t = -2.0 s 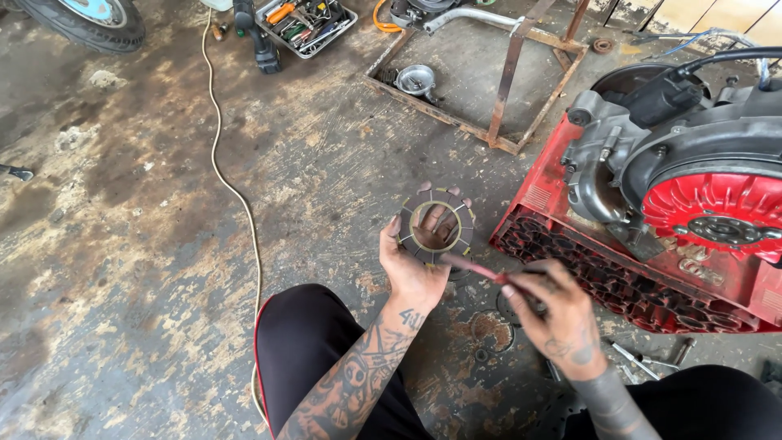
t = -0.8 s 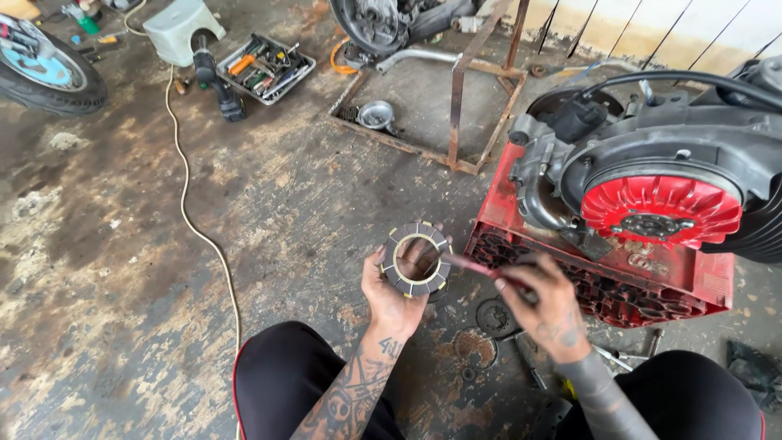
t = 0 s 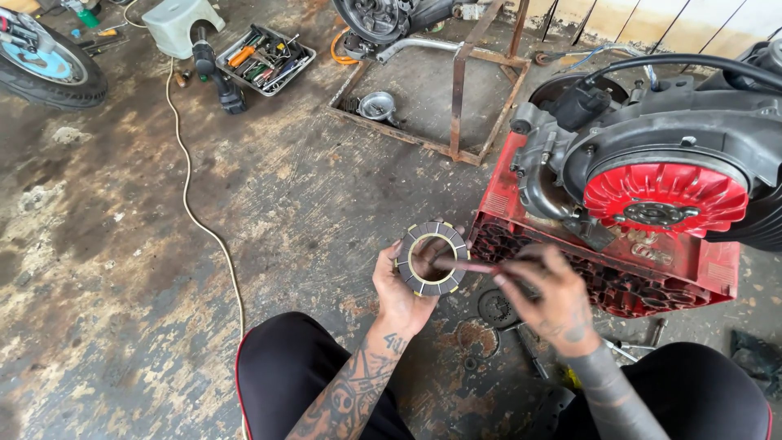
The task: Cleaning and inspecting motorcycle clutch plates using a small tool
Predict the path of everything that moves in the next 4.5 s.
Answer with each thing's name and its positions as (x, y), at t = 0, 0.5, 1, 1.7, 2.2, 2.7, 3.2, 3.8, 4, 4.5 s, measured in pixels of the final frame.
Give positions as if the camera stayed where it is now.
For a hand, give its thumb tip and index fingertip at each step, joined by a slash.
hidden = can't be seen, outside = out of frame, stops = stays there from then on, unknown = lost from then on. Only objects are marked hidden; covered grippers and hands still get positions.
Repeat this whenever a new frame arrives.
ring-shaped clutch friction plate: (433, 258) (451, 272) (446, 265) (457, 272) (458, 273) (457, 274) (458, 273) (455, 273) (450, 267) (426, 252)
pink-red toothbrush: (481, 268) (489, 272) (517, 251) (490, 261) (486, 267) (497, 259) (477, 272) (466, 281) (459, 287) (449, 292)
left hand: (397, 236)/(429, 234) (418, 244)/(446, 247) (413, 238)/(451, 229) (427, 246)/(456, 243) (429, 248)/(469, 239) (429, 244)/(462, 246) (435, 251)/(460, 254) (426, 245)/(459, 245) (421, 242)/(455, 232) (390, 240)/(425, 215)
right hand: (499, 278)/(503, 274) (504, 281)/(507, 274) (530, 266)/(537, 258) (508, 271)/(514, 266) (500, 282)/(508, 271) (508, 273)/(515, 268) (494, 285)/(496, 279) (487, 293)/(489, 287) (481, 297)/(481, 290) (467, 307)/(469, 303)

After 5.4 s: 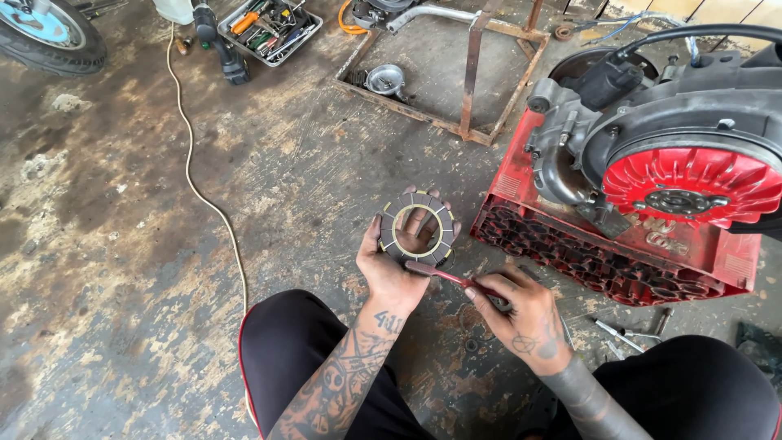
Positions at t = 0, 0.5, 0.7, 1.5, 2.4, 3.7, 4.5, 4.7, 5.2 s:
ring-shaped clutch friction plate: (417, 230) (417, 232) (417, 229) (420, 228) (416, 228) (432, 233) (444, 238) (445, 240) (464, 253)
pink-red toothbrush: (455, 279) (480, 264) (480, 260) (470, 268) (495, 247) (526, 241) (530, 238) (525, 241) (506, 248)
left hand: (378, 218)/(409, 190) (379, 218)/(409, 189) (379, 219)/(412, 189) (379, 215)/(417, 189) (376, 208)/(408, 188) (391, 209)/(419, 206) (405, 215)/(448, 203) (407, 216)/(455, 205) (440, 222)/(466, 219)
right hand: (467, 293)/(474, 289) (495, 273)/(496, 274) (495, 275)/(501, 271) (489, 284)/(493, 276) (515, 263)/(517, 259) (539, 252)/(545, 246) (542, 252)/(552, 239) (540, 256)/(548, 241) (519, 265)/(527, 257)

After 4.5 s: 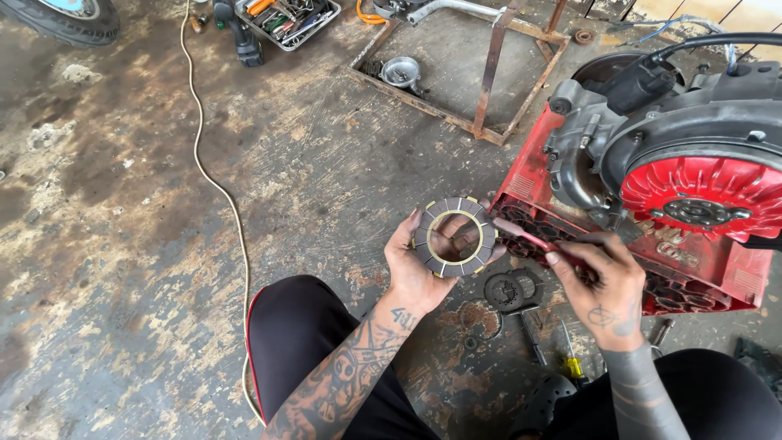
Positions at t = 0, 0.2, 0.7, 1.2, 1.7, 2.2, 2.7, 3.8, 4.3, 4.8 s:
ring-shaped clutch friction plate: (455, 237) (455, 239) (475, 253) (479, 258) (478, 257) (427, 220) (438, 224) (442, 227) stops
pink-red toothbrush: (540, 243) (534, 245) (515, 251) (506, 255) (507, 256) (490, 262) (498, 264) (481, 268) (506, 250) (500, 264)
left hand: (417, 212)/(461, 202) (419, 212)/(468, 204) (453, 221)/(479, 220) (460, 233)/(477, 235) (458, 221)/(498, 236) (387, 196)/(428, 173) (398, 196)/(444, 178) (395, 196)/(444, 178) (400, 202)/(440, 172) (402, 195)/(447, 194)
right hand: (551, 258)/(562, 245) (549, 262)/(558, 248) (527, 269)/(536, 262) (519, 268)/(525, 266) (518, 267)/(523, 261) (499, 276)/(504, 272) (507, 273)/(512, 268) (500, 284)/(493, 274) (527, 258)/(524, 259) (521, 272)/(517, 270)

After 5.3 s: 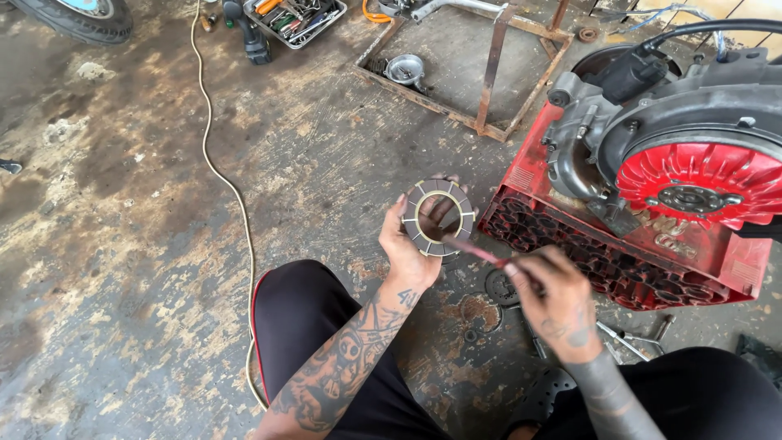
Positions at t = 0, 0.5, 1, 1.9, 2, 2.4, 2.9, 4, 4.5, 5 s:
ring-shaped clutch friction plate: (439, 216) (437, 216) (474, 239) (468, 237) (467, 236) (464, 233) (447, 217) (465, 232) (484, 250) (481, 247)
pink-red toothbrush: (490, 258) (499, 252) (494, 257) (535, 234) (531, 236) (540, 235) (537, 239) (496, 260) (512, 248) (524, 241)
left hand: (404, 193)/(429, 176) (397, 196)/(436, 174) (447, 208)/(480, 206) (436, 202)/(479, 205) (438, 199)/(476, 200) (430, 201)/(480, 195) (406, 176)/(456, 180) (437, 199)/(483, 184) (472, 213)/(500, 230) (462, 208)/(495, 203)
right hand: (513, 267)/(514, 269) (517, 260)/(518, 262) (513, 260)/(512, 260) (556, 243)/(566, 252) (552, 246)/(560, 254) (560, 246)/(572, 252) (556, 247)/(569, 256) (513, 266)/(524, 270) (534, 256)/(544, 265) (547, 249)/(554, 258)

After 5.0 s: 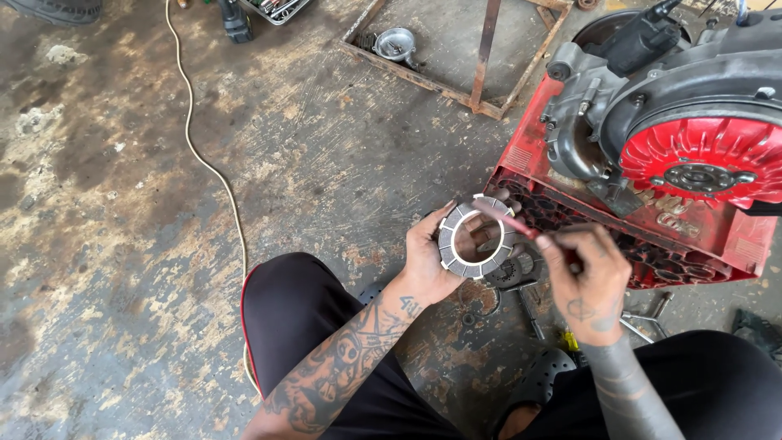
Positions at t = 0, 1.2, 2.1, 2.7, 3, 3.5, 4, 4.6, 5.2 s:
ring-shaped clutch friction plate: (477, 237) (431, 208) (435, 214) (336, 232) (244, 278) (392, 213) (481, 261) stops
pink-red toothbrush: (522, 229) (492, 254) (472, 260) (497, 265) (487, 309) (552, 301) stops
left hand: (456, 197)/(492, 191) (383, 167)/(440, 169) (402, 197)/(439, 167) (291, 209)/(332, 180) (198, 256)/(244, 250) (361, 196)/(376, 185) (471, 241)/(469, 241) (457, 246)/(454, 239) (457, 251)/(455, 246)
right hand: (546, 236)/(553, 246) (518, 259)/(524, 265) (494, 275)/(506, 278) (503, 269)/(509, 267) (503, 312)/(501, 310) (482, 301)/(482, 289) (507, 270)/(503, 262) (499, 267)/(504, 265) (500, 268)/(505, 266)

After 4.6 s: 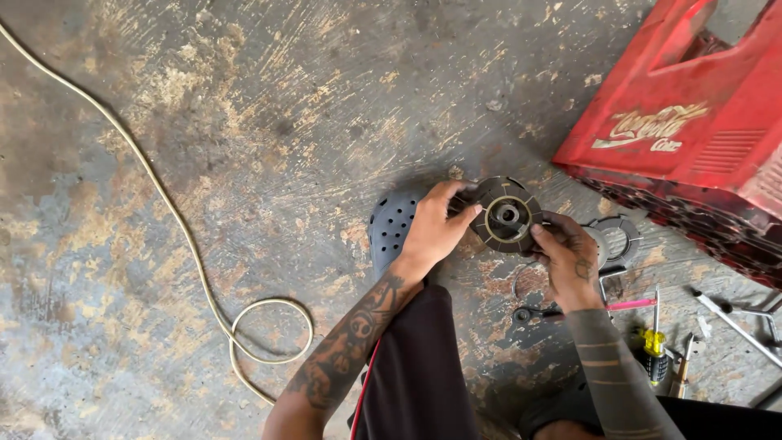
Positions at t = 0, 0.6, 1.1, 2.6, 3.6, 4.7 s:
right hand: (535, 225)/(542, 215) (536, 224)/(544, 215) (533, 223)/(542, 215) (532, 220)/(549, 209) (537, 226)/(548, 213) (545, 233)/(566, 215)

